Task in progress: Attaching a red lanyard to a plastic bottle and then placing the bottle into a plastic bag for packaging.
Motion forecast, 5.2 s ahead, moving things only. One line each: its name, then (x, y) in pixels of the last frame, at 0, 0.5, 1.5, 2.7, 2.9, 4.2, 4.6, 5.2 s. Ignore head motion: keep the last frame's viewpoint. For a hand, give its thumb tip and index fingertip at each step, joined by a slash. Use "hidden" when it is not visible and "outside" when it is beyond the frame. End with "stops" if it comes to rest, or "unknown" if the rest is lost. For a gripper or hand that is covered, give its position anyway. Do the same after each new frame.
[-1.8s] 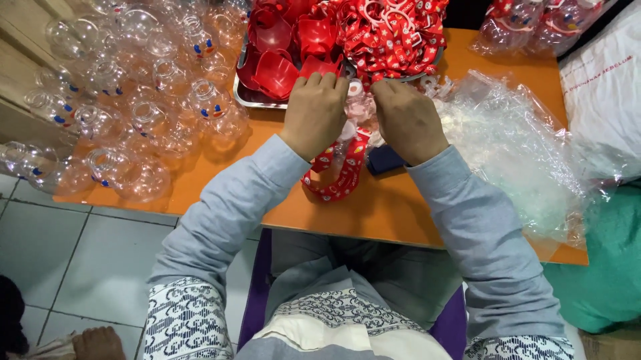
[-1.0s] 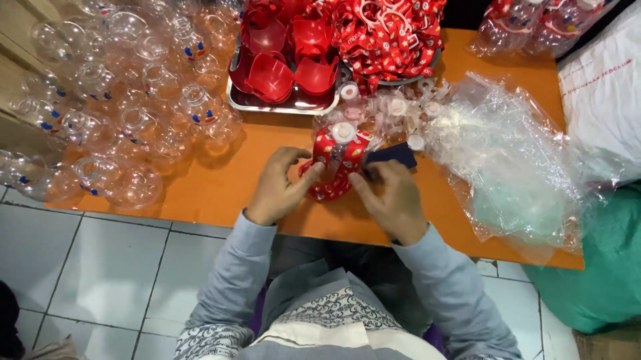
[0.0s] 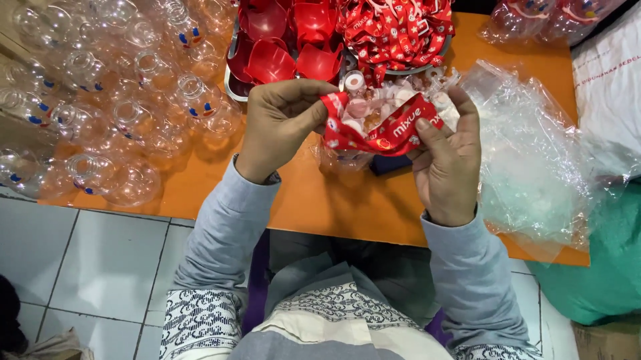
red printed lanyard: (386, 135) (375, 96) (361, 59) (400, 46) (397, 45) (359, 33) (364, 36) (366, 24)
clear white-capped bottle in a plastic bag: (346, 155) (346, 155) (346, 155) (344, 151) (344, 151) (323, 151) stops
left hand: (330, 100)/(336, 90) (297, 72)/(273, 89) (321, 57)/(346, 14) (320, 122)/(317, 104) (325, 114)/(320, 96) (338, 51)/(320, 47) (359, 44)/(340, 30) (356, 39)/(358, 13)
right hand: (423, 120)/(442, 97) (434, 110)/(437, 120) (398, 81)/(409, 68) (425, 20)/(431, 9) (422, 24)/(440, 21) (368, 49)/(366, 22) (383, 49)/(367, 57) (339, 93)/(357, 106)

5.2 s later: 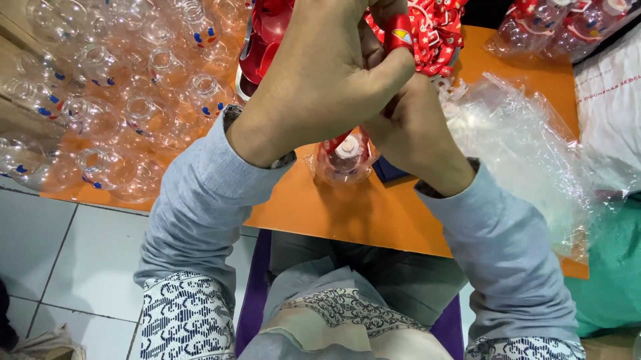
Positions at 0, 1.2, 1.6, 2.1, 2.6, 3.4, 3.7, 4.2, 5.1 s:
red printed lanyard: (397, 40) (391, 121) (408, 112) (351, 113) (354, 128) (348, 143) (346, 132) (353, 132) (358, 128)
left hand: (388, 54)/(394, 31) (339, 145)/(338, 133) (345, 136)/(343, 129) (348, 131)/(343, 136) (343, 126)/(340, 130) (334, 153)/(340, 131) (333, 143)/(338, 119) (340, 143)/(343, 130) (344, 139)/(353, 126)
right hand: (360, 103)/(378, 116) (420, 106)/(408, 99) (408, 109)/(429, 80) (359, 124)/(359, 112) (349, 130)/(348, 113) (342, 153)/(351, 129) (351, 141)/(356, 128) (360, 141)/(361, 130) (374, 127)/(367, 121)

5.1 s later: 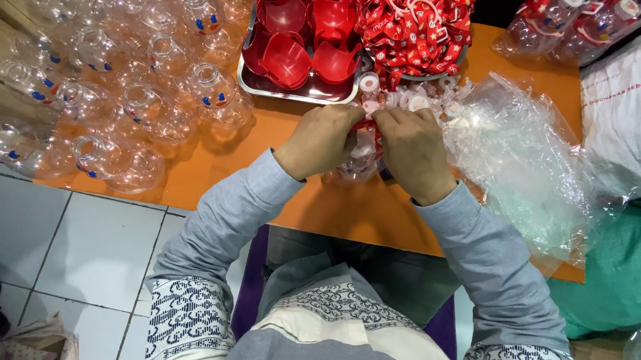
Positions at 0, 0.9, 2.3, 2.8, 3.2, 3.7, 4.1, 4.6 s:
red printed lanyard: (365, 124) (359, 119) (349, 126) (349, 130) (353, 130) (356, 125) (351, 125) (358, 128)
left hand: (350, 135)/(360, 122) (341, 129)/(347, 114) (331, 119)/(334, 110) (324, 126)/(327, 118) (335, 116)/(336, 114) (340, 121)/(344, 98) (331, 128)/(336, 123) (333, 133)/(340, 125)
right hand: (382, 124)/(375, 118) (369, 122)/(368, 114) (367, 130)/(354, 123) (366, 132)/(355, 125) (370, 132)/(359, 127) (368, 130)/(363, 125) (370, 124)/(365, 126) (378, 139)/(380, 130)

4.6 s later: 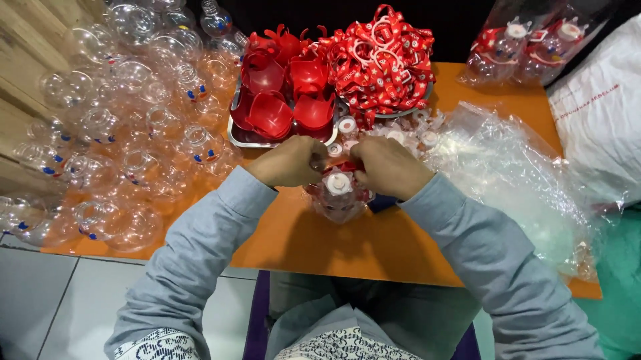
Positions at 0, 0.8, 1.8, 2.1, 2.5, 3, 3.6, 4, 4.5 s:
red printed lanyard: (339, 168) (336, 168) (330, 169) (333, 168) (306, 175) (302, 177) (326, 166) stops
clear white-capped bottle in a plastic bag: (339, 194) (339, 192) (338, 193) (339, 193) (325, 195) (319, 193) (339, 188) stops
left hand: (315, 176)/(322, 167) (326, 170)/(332, 162) (308, 170)/(313, 167) (313, 174)/(315, 171) (310, 159)/(315, 160) (308, 153)/(313, 159) (301, 162)/(305, 160) (312, 158)/(317, 149) (302, 153)/(325, 135)
right hand: (358, 176)/(359, 168) (357, 172)/(355, 166) (355, 169)/(351, 165) (358, 172)/(358, 169) (325, 196)/(314, 176) (306, 216)/(318, 190) (386, 161)/(378, 141) (336, 204)/(358, 173) (363, 204)/(373, 177)

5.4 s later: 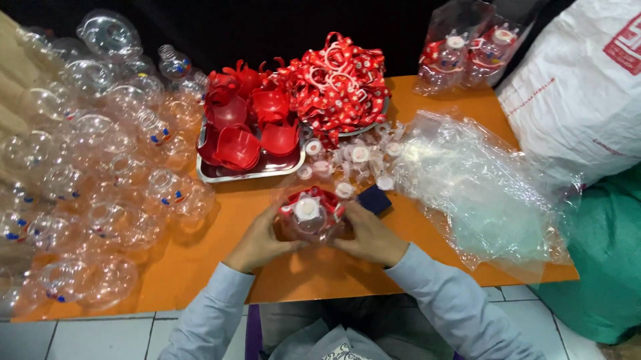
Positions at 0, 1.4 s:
red printed lanyard: (312, 196) (424, 48)
clear white-capped bottle in a plastic bag: (309, 216) (419, 64)
left hand: (311, 248)/(296, 193) (412, 85)/(394, 53)
right hand: (318, 241)/(324, 203) (420, 90)/(434, 64)

